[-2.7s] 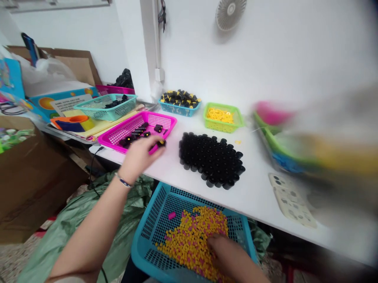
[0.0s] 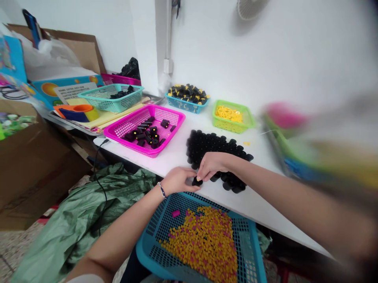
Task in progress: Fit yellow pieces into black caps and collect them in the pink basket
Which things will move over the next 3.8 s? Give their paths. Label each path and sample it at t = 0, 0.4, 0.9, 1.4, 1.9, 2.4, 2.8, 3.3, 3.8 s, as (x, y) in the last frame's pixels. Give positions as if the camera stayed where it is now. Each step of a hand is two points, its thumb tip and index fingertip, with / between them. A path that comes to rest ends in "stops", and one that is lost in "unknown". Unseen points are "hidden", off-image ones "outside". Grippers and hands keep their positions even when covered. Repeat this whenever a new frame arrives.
black cap: hidden hidden (198, 166) (195, 164) (196, 179) (203, 188) stops
left hand: (200, 190)/(200, 181) (200, 188)/(200, 178) (176, 150)/(175, 139) (198, 169)/(196, 158) (198, 187)/(197, 174) (202, 197)/(204, 185) (206, 193)/(207, 182) (205, 194)/(204, 183) (205, 196)/(203, 186)
right hand: (197, 179)/(199, 178) (199, 173)/(196, 169) (217, 264)/(206, 250) (216, 264)/(206, 250) (215, 256)/(210, 257) (213, 225)/(212, 232) (211, 186)/(206, 187) (206, 184)/(206, 185) (205, 185)/(206, 182)

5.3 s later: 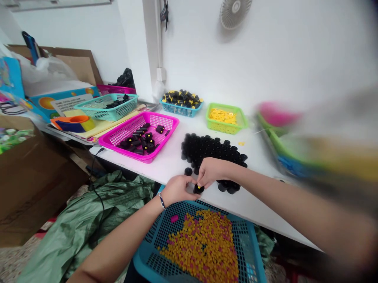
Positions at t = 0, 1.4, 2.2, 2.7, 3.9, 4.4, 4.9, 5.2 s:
black cap: (188, 171) (188, 171) (193, 184) (192, 184) (193, 184) (184, 172) hidden hidden
small yellow piece: hidden hidden hidden hidden (193, 182) (185, 171) hidden hidden
left hand: (199, 197)/(197, 187) (158, 142)/(150, 119) (196, 193)/(195, 181) (196, 193)/(190, 184) (195, 193)/(193, 182) (189, 179)/(189, 168) (198, 174)/(200, 161) (182, 151)/(182, 143)
right hand: (200, 187)/(199, 187) (217, 263)/(207, 254) (203, 188)/(198, 192) (195, 181)/(190, 179) (194, 185)/(191, 182) (197, 182)/(192, 171) (222, 265)/(214, 260) (224, 246)/(219, 246)

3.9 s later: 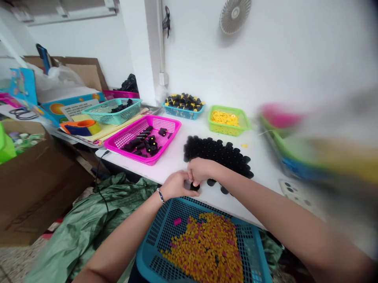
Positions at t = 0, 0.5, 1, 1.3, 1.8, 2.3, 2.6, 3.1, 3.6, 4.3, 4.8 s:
black cap: (195, 186) (187, 174) hidden hidden hidden hidden hidden hidden hidden hidden hidden
bunch of black caps: hidden hidden (193, 147) (193, 147) (193, 147) (190, 149) (186, 152) (180, 163) (182, 172) (185, 166) (185, 166)
small yellow piece: (195, 184) (187, 173) hidden hidden hidden hidden hidden hidden hidden hidden hidden
left hand: (198, 195)/(195, 184) (191, 180)/(191, 169) (200, 176)/(202, 163) (184, 153)/(184, 145) (182, 158)/(183, 152) (180, 154)/(182, 150) (183, 158)/(175, 146) (181, 179)/(168, 148) (188, 184)/(174, 157) (188, 186)/(176, 164) (185, 187)/(175, 167)
right hand: (197, 187)/(193, 183) (199, 184)/(194, 173) (225, 269)/(217, 264) (227, 249)/(222, 249) (198, 127)/(194, 132) (183, 139)/(184, 138) (179, 136)/(180, 146) (172, 150)/(174, 158) (175, 159)/(173, 164) (217, 252)/(207, 247) (217, 251)/(212, 257)

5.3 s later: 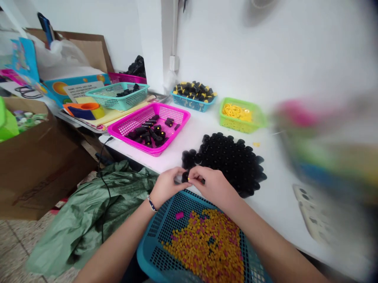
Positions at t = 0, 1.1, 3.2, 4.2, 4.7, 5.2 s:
black cap: hidden hidden (197, 176) (187, 180) stops
left hand: (190, 185)/(187, 173) (190, 186)/(186, 176) (199, 185)/(197, 179) (189, 187)/(189, 169) (188, 186)/(191, 178) (191, 184)/(191, 179)
right hand: (193, 181)/(189, 181) (185, 177)/(185, 171) (220, 256)/(216, 265) (196, 183)/(184, 177) (189, 190)/(184, 182) (207, 237)/(192, 228)

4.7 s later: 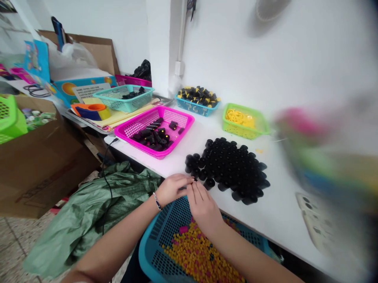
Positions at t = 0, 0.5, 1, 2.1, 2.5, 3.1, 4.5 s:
black cap: (194, 180) (193, 181) (190, 172) hidden hidden hidden hidden
black cap: hidden (209, 184) (209, 184) (201, 187) stops
left hand: (192, 190)/(195, 181) (195, 188)/(195, 183) (190, 176)/(192, 164) (203, 195)/(206, 183) (203, 194)/(204, 182) (202, 196)/(203, 181) (203, 198)/(198, 164)
right hand: (194, 194)/(188, 186) (210, 243)/(196, 232) (221, 265)/(209, 258) (225, 262)/(215, 254) unknown

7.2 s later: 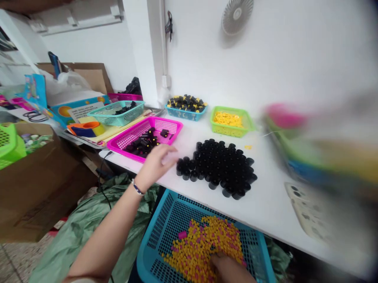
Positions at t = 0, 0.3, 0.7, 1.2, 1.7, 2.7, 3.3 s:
black cap: (186, 175) (184, 173) (190, 186) stops
left hand: (175, 158)/(174, 150) (188, 180)/(186, 173) (192, 193)/(192, 185) (192, 194)/(193, 183) (190, 195)/(190, 187) stops
right hand: (223, 278)/(213, 273) (222, 277)/(217, 277) (207, 225)/(200, 226) (194, 186)/(192, 185) (190, 186)/(190, 184) (192, 186)/(190, 190) (192, 188)/(192, 190)

